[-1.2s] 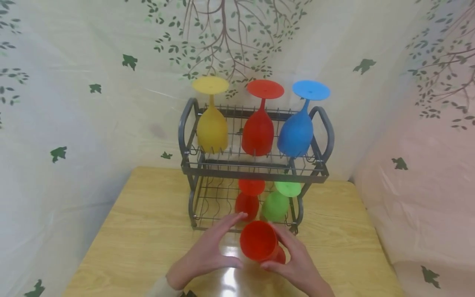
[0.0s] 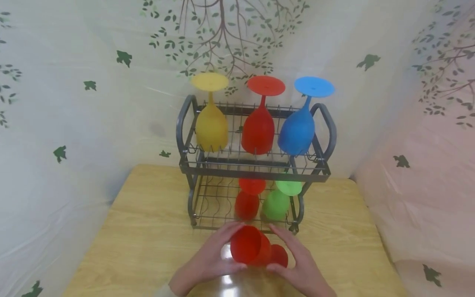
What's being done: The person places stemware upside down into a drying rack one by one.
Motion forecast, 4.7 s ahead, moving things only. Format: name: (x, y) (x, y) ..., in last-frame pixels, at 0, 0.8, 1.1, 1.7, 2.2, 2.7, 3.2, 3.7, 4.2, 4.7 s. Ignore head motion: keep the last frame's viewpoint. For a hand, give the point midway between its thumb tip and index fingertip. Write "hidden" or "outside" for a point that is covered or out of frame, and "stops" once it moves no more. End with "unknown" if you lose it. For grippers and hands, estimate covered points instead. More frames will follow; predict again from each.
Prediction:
red plastic wine glass: (255, 248) (244, 240) (242, 238) (245, 232) (250, 229) (251, 229) (251, 229) (248, 228) (239, 222) (224, 212)
left hand: (247, 244) (220, 235) (215, 231) (217, 230) (225, 231) (228, 231) (228, 231) (206, 228) (180, 228) (171, 232)
right hand: (267, 245) (298, 237) (298, 237) (282, 242) (270, 233) (262, 229) (259, 231) (255, 230) (241, 224) (225, 213)

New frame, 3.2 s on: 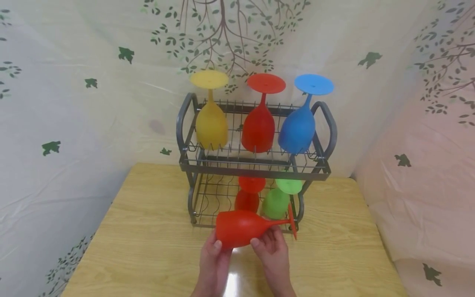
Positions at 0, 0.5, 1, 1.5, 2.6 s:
red plastic wine glass: (250, 227) (247, 227) (238, 220) (223, 210) (213, 199)
left hand: (227, 229) (205, 226) (179, 225) (170, 229) (167, 233)
right hand: (258, 229) (254, 228) (240, 222) (224, 211) (214, 197)

